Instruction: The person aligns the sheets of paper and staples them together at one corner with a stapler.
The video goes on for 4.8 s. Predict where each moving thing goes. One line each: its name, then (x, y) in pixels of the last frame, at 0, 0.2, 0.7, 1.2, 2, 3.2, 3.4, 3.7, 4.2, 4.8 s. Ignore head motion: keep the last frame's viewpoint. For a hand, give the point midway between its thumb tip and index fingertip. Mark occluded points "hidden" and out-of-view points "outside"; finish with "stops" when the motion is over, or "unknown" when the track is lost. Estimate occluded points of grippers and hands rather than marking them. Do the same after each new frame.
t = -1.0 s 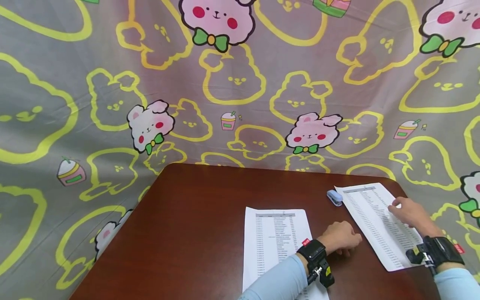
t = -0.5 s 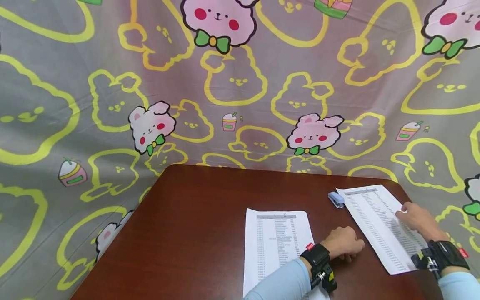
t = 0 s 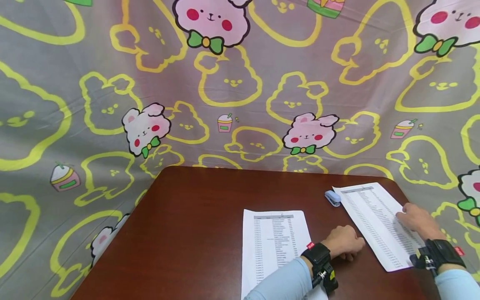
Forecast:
printed paper sheet: (377, 223) (377, 223) (377, 223) (377, 224) (378, 224) (377, 208) (373, 204) (369, 201) (354, 193) (344, 193)
left hand: (342, 243) (342, 241) (343, 238) (346, 238) (347, 238) (336, 216) (329, 211) (324, 207) (306, 202) (293, 200)
right hand: (387, 213) (389, 214) (393, 215) (396, 217) (397, 221) (398, 206) (393, 203) (386, 199) (373, 192) (362, 190)

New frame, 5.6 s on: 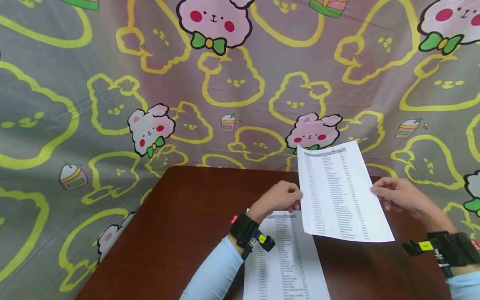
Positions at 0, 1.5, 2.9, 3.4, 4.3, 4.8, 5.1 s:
printed paper sheet: (338, 193) (305, 194) (299, 209) (297, 212) (290, 225) (287, 240) (285, 244)
left hand: (287, 197) (254, 202) (256, 205) (247, 206) (240, 221) (240, 231) (237, 234)
right hand: (355, 189) (324, 191) (319, 202) (316, 209) (312, 224) (308, 235) (307, 239)

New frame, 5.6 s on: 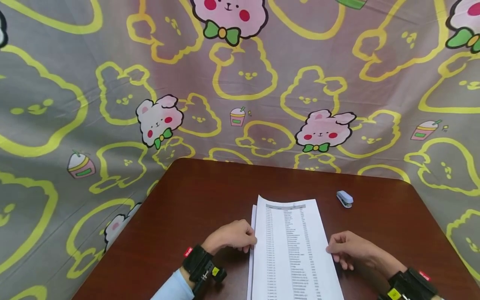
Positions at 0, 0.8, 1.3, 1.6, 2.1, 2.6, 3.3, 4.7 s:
left hand: (243, 240) (240, 248) (239, 249) (239, 250) (239, 247) (237, 231) (237, 210) (244, 216)
right hand: (316, 248) (313, 254) (311, 257) (311, 257) (313, 257) (314, 239) (311, 219) (306, 217)

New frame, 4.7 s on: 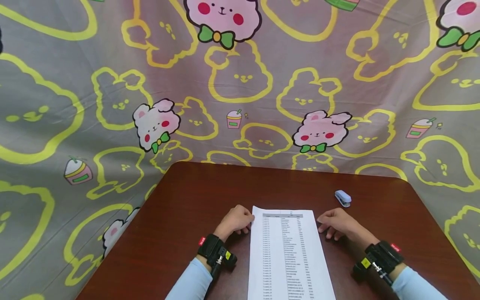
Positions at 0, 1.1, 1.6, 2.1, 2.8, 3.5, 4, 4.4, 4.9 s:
printed paper sheet: (287, 255) (286, 248) (285, 246) (289, 234) (290, 203) (292, 198) stops
left hand: (243, 218) (244, 209) (244, 204) (243, 193) (238, 177) (243, 179) (245, 178) (244, 177) (241, 180)
right hand: (305, 217) (303, 219) (302, 216) (310, 201) (320, 187) (318, 188) (317, 190) (318, 189) (315, 193)

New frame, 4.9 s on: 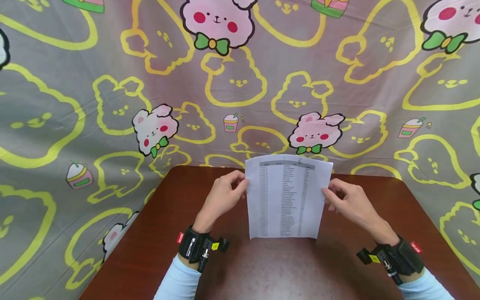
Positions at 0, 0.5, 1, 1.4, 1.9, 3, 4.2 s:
printed paper sheet: (286, 197) (289, 202) (288, 220) (288, 231) (288, 242) (287, 255) (287, 258)
left hand: (238, 181) (238, 176) (239, 184) (241, 194) (243, 204) (242, 221) (239, 218)
right hand: (310, 192) (314, 185) (310, 192) (307, 202) (305, 213) (304, 229) (310, 220)

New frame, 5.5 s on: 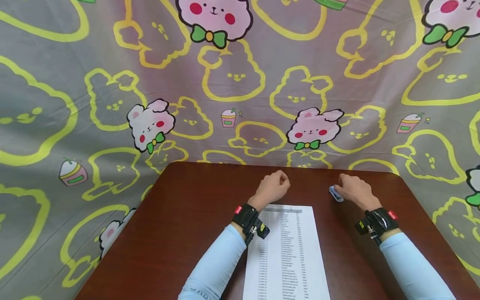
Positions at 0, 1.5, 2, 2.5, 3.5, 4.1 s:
small light blue stapler: (336, 193) (335, 197) (317, 197) (309, 200) stops
left hand: (276, 180) (292, 194) (291, 197) (288, 207) unknown
right hand: (325, 187) (319, 187) (302, 186) (293, 189) (307, 205) (305, 209)

